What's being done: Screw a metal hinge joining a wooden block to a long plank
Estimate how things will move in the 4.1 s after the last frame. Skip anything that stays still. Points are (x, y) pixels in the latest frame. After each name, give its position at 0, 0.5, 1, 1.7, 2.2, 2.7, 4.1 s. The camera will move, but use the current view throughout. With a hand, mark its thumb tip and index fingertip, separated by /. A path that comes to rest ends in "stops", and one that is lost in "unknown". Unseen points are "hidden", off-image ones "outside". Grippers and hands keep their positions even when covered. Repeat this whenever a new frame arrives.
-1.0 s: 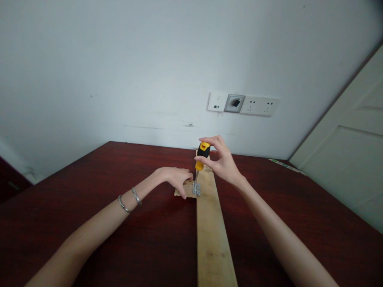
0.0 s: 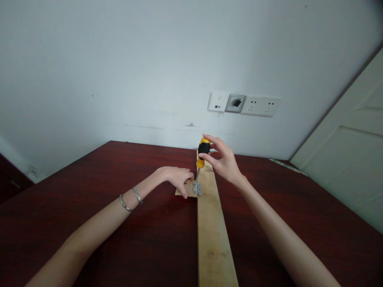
right hand: (200, 156)/(202, 136) (203, 153)/(206, 133) (206, 153)/(209, 136) (203, 155)/(204, 138) (203, 156)/(204, 139) (202, 158)/(202, 140) (200, 158)/(201, 144)

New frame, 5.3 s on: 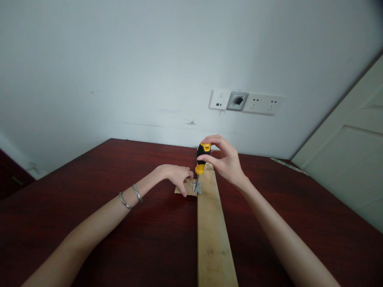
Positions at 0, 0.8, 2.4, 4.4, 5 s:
yellow and black screwdriver: (200, 165) (201, 164) (199, 166) (200, 164) (216, 161)
right hand: (199, 157)/(201, 144) (199, 157)/(198, 143) (198, 161)/(196, 143) (195, 160)/(199, 141) (214, 141)/(217, 132)

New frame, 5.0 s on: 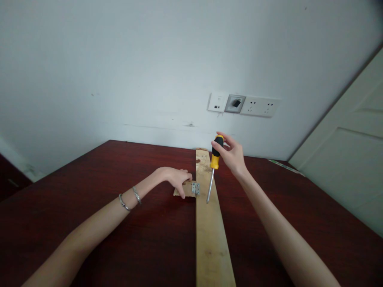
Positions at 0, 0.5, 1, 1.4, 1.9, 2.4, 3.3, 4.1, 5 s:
yellow and black screwdriver: (215, 163) (218, 173) (216, 175) (215, 173) (217, 172) (221, 169) (225, 163) (211, 153) (208, 155)
long wooden plank: (209, 219) (209, 219) (209, 219) (209, 216) (210, 215) (211, 212) (209, 209) stops
right hand: (213, 143)/(215, 134) (211, 156)/(210, 156) (209, 159)/(208, 160) (208, 156)/(207, 158) (211, 153)/(210, 155) (214, 148)/(212, 148) (224, 137)/(223, 130) (213, 144)/(224, 122) (209, 148)/(219, 125)

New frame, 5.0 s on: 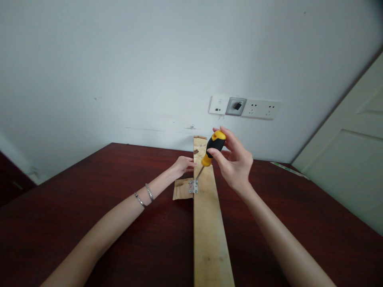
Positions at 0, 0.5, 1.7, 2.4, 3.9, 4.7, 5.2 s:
right hand: (209, 151)/(219, 128) (210, 151)/(219, 129) (209, 153)/(218, 129) (208, 153)/(216, 131) (207, 155)/(208, 140) (211, 151)/(207, 137) (205, 153)/(206, 140)

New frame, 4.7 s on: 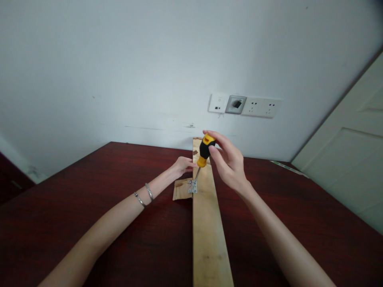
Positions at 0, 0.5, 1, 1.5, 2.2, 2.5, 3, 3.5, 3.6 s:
right hand: (209, 150)/(205, 135) (204, 152)/(204, 138) (202, 153)/(203, 138) (205, 150)/(202, 136) (200, 156)/(204, 142) (203, 154)/(200, 141) (199, 157)/(202, 139) (200, 158)/(199, 139) (203, 156)/(199, 137)

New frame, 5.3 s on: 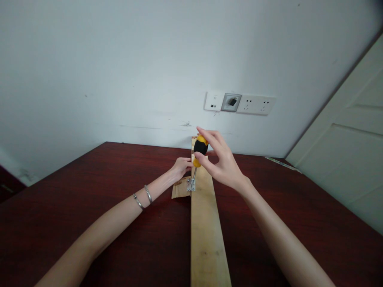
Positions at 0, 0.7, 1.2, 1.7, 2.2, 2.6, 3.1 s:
right hand: (197, 155)/(195, 129) (197, 157)/(193, 132) (200, 155)/(195, 133) (199, 154)/(196, 136) (199, 158)/(196, 133) (195, 158)/(196, 136) (198, 154)/(203, 132)

